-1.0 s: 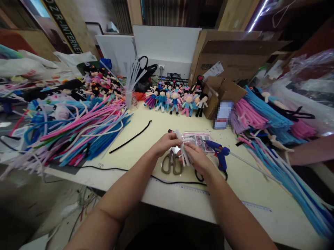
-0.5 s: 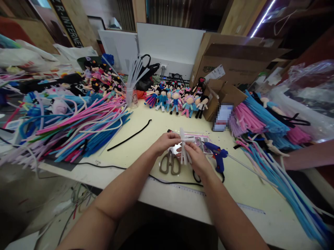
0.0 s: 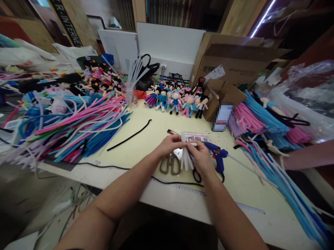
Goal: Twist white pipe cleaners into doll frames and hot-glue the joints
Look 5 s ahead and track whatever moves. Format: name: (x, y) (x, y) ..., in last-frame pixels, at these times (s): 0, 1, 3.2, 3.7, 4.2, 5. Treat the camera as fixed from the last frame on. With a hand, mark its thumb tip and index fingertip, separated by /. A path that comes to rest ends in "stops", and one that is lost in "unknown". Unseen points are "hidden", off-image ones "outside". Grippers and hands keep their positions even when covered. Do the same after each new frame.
white pipe cleaner doll frame: (185, 147) (182, 147) (184, 143) (183, 143) (192, 139) (190, 138)
right hand: (187, 144)/(187, 145) (180, 149)/(185, 149) (183, 147)/(186, 145) (184, 147)/(186, 145) (192, 142)/(191, 140) (195, 138)/(194, 140)

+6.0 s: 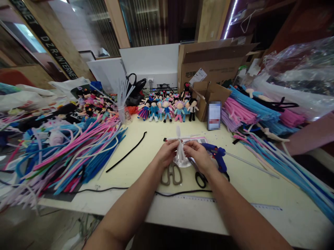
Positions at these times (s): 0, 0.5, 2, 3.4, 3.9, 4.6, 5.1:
left hand: (181, 142)/(182, 142) (185, 148)/(186, 142) (183, 146)/(184, 142) (182, 147)/(183, 146) (182, 148)/(182, 146) (182, 152)/(184, 149) (182, 143)/(181, 148)

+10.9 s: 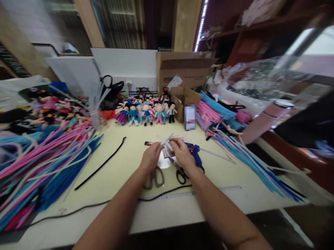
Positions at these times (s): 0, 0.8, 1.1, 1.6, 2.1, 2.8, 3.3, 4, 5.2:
white pipe cleaner doll frame: (165, 143) (164, 141) (160, 138) (158, 142) (159, 142) (159, 142) (157, 141) (157, 141) (151, 138)
blue hot glue gun: (194, 149) (194, 151) (197, 147) (176, 145) (175, 148) (175, 148) (175, 148) (175, 148) (181, 151)
left hand: (162, 147)/(164, 150) (163, 144)/(164, 148) (157, 142)/(158, 145) (156, 145)/(156, 146) (157, 146)/(157, 147) (157, 145)/(157, 146) (156, 144)/(156, 147) (155, 143)/(157, 146) (151, 140)/(152, 143)
right hand: (171, 142)/(170, 142) (196, 158)/(201, 155) (189, 152)/(191, 153) (170, 148)/(172, 147) (169, 150)/(174, 152) (169, 151)/(175, 153) (169, 151)/(176, 153) (169, 151)/(175, 153) (191, 123)/(190, 113)

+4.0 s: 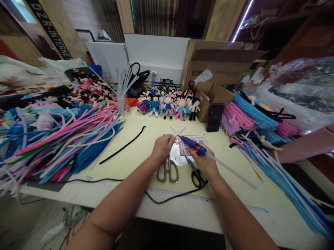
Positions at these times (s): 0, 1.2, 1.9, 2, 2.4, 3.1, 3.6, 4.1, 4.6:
white pipe cleaner doll frame: (177, 135) (171, 131) (177, 134) (177, 134) (183, 137) (181, 140) (182, 141) (181, 141) (180, 137)
blue hot glue gun: (197, 147) (200, 151) (200, 151) (200, 151) (202, 152) (216, 151) (202, 158) (205, 155) (208, 152)
left hand: (175, 137)/(176, 141) (171, 134)/(171, 137) (176, 137)/(176, 139) (176, 137)/(176, 138) (181, 140)/(181, 143) (180, 141)/(180, 146) (181, 142)/(182, 147) (181, 140)/(182, 146) (180, 140)/(180, 144)
right hand: (189, 148)/(194, 152) (215, 123)/(216, 112) (228, 163)/(225, 163) (232, 169)/(229, 169) (202, 161)/(203, 149) (206, 152)/(207, 153) (196, 159)/(198, 156) (199, 156)/(201, 153) (202, 158)/(204, 151)

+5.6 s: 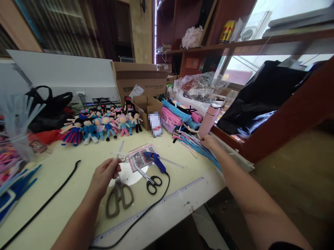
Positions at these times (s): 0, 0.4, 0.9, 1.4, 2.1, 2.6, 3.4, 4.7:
white pipe cleaner doll frame: (118, 155) (118, 156) (116, 158) (111, 157) (109, 159) (110, 161) (112, 159) (114, 160)
single white pipe cleaner: (222, 148) (212, 136) (195, 152) (100, 202) (99, 179) (104, 177) (110, 172) (112, 168)
left hand: (120, 159)/(122, 162) (119, 159)/(122, 162) (115, 160)/(121, 162) (109, 162)/(115, 164) (110, 161)/(114, 165) (113, 163)/(115, 166) (112, 163)/(116, 165) (108, 160)/(117, 167)
right hand: (202, 142)/(201, 142) (202, 126)/(202, 128) (193, 139)/(192, 131) (130, 179)/(129, 180) (125, 164)/(125, 165) (129, 165)/(129, 168) (130, 164)/(132, 168) (130, 166)/(133, 170)

